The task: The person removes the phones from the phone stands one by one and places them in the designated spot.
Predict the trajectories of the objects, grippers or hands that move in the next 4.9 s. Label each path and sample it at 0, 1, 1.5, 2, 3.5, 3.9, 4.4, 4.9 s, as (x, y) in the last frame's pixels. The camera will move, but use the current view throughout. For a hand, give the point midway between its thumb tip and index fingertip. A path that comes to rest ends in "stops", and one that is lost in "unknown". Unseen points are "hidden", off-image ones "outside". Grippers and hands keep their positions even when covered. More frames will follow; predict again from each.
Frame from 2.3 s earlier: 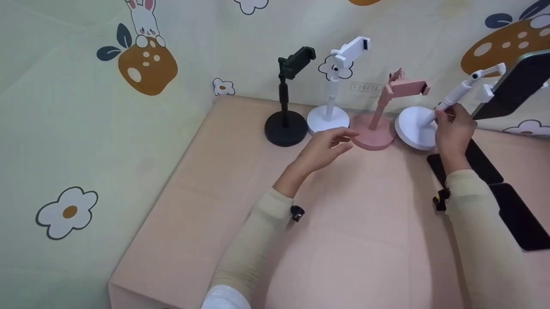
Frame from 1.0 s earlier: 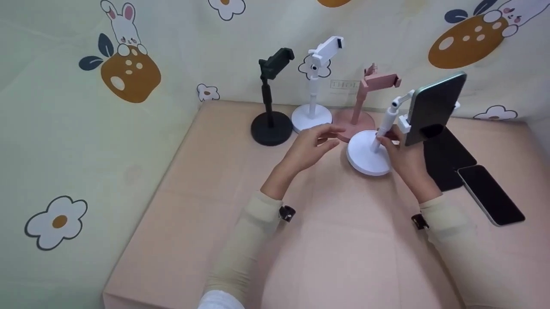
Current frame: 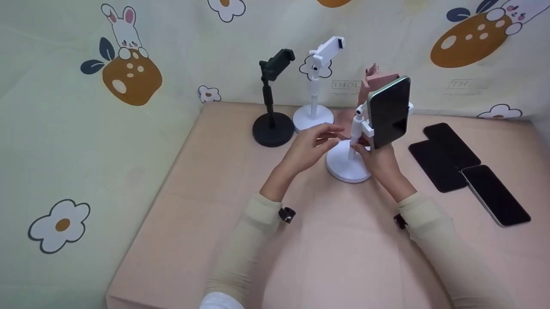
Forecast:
left hand: (338, 138) (344, 140) (343, 140) (344, 140) (356, 137) (361, 134) (369, 129) (370, 130)
right hand: (353, 141) (351, 142) (353, 141) (359, 145) (392, 143) (407, 137) (389, 135) (385, 131)

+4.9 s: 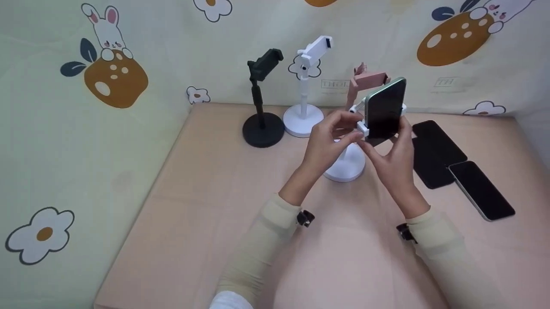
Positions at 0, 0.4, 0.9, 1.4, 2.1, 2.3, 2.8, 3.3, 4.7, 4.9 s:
smartphone with green edges: (385, 112) (385, 111) (386, 112) (388, 111) (397, 122) (412, 124) (443, 140) (457, 165) (465, 213) (465, 213)
left hand: (359, 129) (363, 131) (362, 130) (361, 131) (361, 128) (356, 129) (336, 131) (328, 139) (327, 151) (326, 152)
right hand: (374, 129) (374, 129) (376, 129) (375, 131) (384, 143) (397, 146) (437, 160) (456, 183) (477, 238) (476, 241)

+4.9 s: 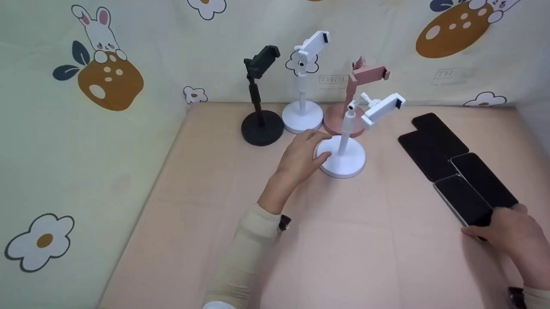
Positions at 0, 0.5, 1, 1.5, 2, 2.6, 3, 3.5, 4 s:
white phone stand with round base: (346, 133) (346, 133) (346, 133) (346, 133) (346, 133) (346, 133) (346, 133) (358, 128) (392, 111)
left hand: (327, 148) (327, 148) (322, 148) (319, 149) stops
right hand: (480, 233) (477, 232) (478, 228) (461, 198) (401, 168) (346, 136) (338, 128) (352, 124) (384, 106)

